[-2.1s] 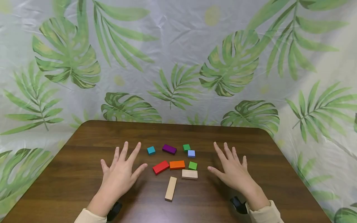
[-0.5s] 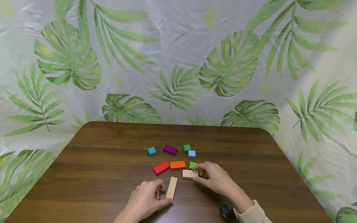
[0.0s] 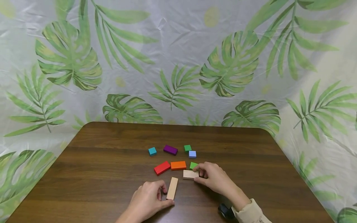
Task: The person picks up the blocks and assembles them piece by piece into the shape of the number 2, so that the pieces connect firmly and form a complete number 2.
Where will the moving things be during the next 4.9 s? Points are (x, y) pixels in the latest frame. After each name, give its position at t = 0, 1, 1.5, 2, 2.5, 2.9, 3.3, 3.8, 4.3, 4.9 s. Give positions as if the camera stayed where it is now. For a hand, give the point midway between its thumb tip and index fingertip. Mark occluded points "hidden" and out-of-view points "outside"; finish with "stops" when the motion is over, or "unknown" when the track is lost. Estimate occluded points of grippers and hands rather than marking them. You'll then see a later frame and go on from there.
long plain wooden block: (172, 188) (172, 188) (173, 188) (173, 190) (172, 189) (168, 188) (166, 187) stops
left hand: (173, 198) (173, 199) (172, 198) (168, 196) (166, 193) (162, 189) (161, 187) stops

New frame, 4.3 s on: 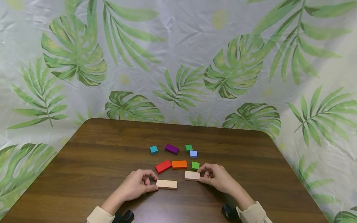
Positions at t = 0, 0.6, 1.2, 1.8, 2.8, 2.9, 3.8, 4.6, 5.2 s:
short plain wooden block: (192, 176) (192, 180) (186, 186) stops
right hand: (200, 175) (200, 180) (194, 185) (193, 186) (193, 186) (194, 186) (192, 179) (176, 163) (170, 162)

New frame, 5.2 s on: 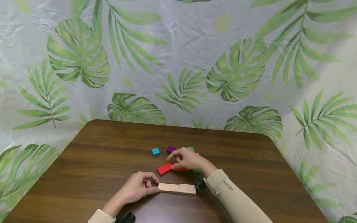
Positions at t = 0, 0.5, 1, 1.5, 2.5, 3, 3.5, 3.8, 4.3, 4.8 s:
right hand: (172, 164) (171, 164) (171, 165) (173, 165) (174, 168) (173, 170) stops

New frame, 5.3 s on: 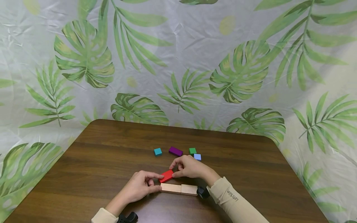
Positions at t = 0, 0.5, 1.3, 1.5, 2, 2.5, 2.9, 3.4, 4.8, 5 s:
right hand: (174, 172) (174, 172) (184, 168) (187, 168) (191, 167) (191, 167) (190, 166) (187, 166) (184, 167) (184, 167)

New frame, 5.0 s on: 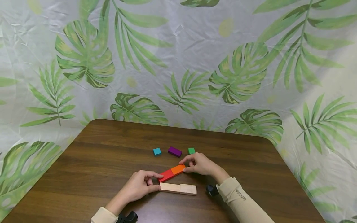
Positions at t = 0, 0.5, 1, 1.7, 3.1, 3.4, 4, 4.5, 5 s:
light green square block: (198, 171) (198, 171) (198, 171) (198, 169) (196, 166) (194, 164) (192, 162) stops
right hand: (184, 167) (190, 163) (199, 166) (202, 169) (199, 165) (197, 164) (195, 162) stops

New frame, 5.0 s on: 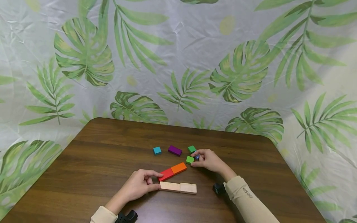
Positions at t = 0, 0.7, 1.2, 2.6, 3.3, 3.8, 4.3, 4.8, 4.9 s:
right hand: (193, 160) (194, 161) (193, 162) (192, 162) (198, 151) (198, 148) (196, 148) stops

